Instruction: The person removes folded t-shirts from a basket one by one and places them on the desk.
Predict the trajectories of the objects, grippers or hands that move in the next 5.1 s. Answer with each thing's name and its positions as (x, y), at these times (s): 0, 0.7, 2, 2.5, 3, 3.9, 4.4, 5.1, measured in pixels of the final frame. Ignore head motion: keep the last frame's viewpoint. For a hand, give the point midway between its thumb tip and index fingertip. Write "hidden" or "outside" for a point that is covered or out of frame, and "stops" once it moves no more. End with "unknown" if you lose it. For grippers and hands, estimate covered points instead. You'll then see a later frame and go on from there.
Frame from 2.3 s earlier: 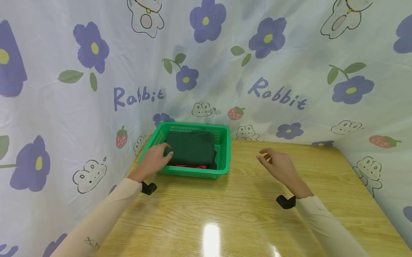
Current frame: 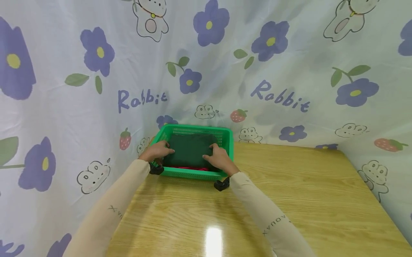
folded dark green t-shirt: (190, 151) (191, 149) (192, 149) (193, 149) (198, 146) (212, 146) (220, 146) (231, 146)
left hand: (164, 148) (166, 143) (171, 143) (173, 142) (177, 142) (190, 143) (198, 143) (209, 142)
right hand: (199, 152) (198, 149) (196, 148) (199, 145) (205, 145) (220, 145) (229, 145) (240, 145)

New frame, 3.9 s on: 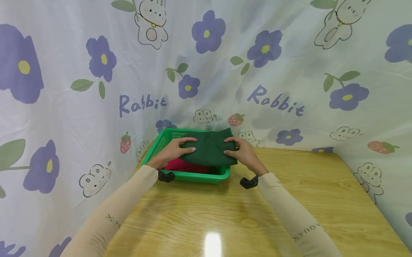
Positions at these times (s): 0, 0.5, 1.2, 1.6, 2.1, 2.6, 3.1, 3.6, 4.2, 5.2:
folded dark green t-shirt: (210, 148) (217, 148) (228, 148) (236, 148) (245, 150) (255, 152) (262, 155) (268, 159) (268, 162) (267, 165)
left hand: (188, 145) (196, 146) (207, 145) (215, 145) (225, 147) (235, 150) (243, 153) (250, 156) (251, 160) (250, 163)
right hand: (217, 148) (226, 148) (237, 148) (245, 149) (255, 151) (264, 153) (271, 156) (277, 159) (276, 163) (273, 166)

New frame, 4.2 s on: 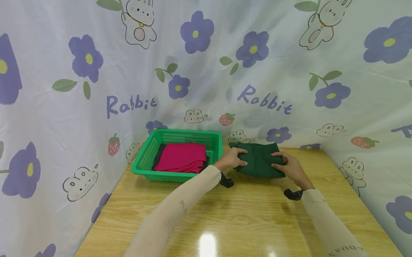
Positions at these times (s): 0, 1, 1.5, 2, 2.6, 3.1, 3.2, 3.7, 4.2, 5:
folded dark green t-shirt: (259, 160) (258, 163) (259, 164) (266, 164) (273, 165) stops
left hand: (242, 158) (241, 162) (241, 162) (249, 162) (256, 163) (258, 163) (258, 164) (256, 166) (253, 162) (235, 156)
right hand: (266, 161) (264, 164) (264, 164) (272, 164) (280, 165) (283, 167) (283, 167) (284, 168) (285, 162) (257, 153)

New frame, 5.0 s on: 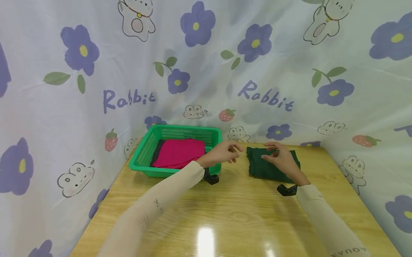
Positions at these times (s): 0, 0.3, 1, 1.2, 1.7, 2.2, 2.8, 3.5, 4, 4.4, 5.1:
left hand: (235, 154) (223, 150) (194, 148) (188, 147) (173, 145) (162, 145) (161, 150) (161, 151) (163, 149) (162, 148) (165, 151)
right hand: (257, 151) (246, 149) (224, 149) (217, 150) (202, 151) (190, 153) (186, 156) (185, 153) (181, 154) stops

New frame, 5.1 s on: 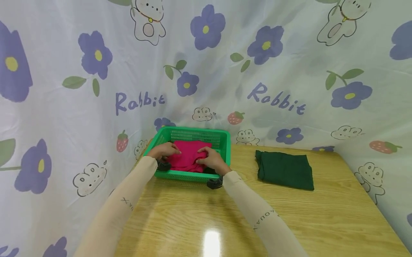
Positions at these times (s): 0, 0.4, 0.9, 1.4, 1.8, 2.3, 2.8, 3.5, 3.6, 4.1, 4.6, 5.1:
folded pink t-shirt: (189, 156) (190, 155) (189, 155) (191, 152) (197, 150) (209, 151) (222, 152) (242, 164) (245, 166) (257, 175) (265, 185) (268, 195)
left hand: (173, 152) (174, 153) (173, 152) (174, 148) (179, 146) (190, 146) (202, 148) (221, 162) (224, 164) (235, 174) (244, 185) (246, 197)
right hand: (190, 157) (189, 157) (190, 156) (194, 151) (202, 149) (217, 149) (232, 152) (254, 165) (257, 167) (270, 177) (278, 187) (280, 197)

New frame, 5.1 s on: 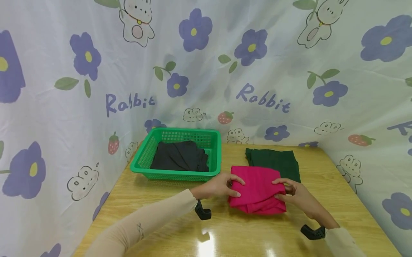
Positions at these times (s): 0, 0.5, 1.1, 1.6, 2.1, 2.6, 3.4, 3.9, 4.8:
folded pink t-shirt: (257, 189) (257, 195) (257, 197) stops
left hand: (237, 192) (237, 198) (236, 200) (235, 199) (231, 199) (230, 193) (213, 162) (193, 152) (169, 142)
right hand: (269, 190) (269, 197) (268, 200) (268, 200) (269, 200) (269, 188) (240, 167) (225, 155) (191, 150)

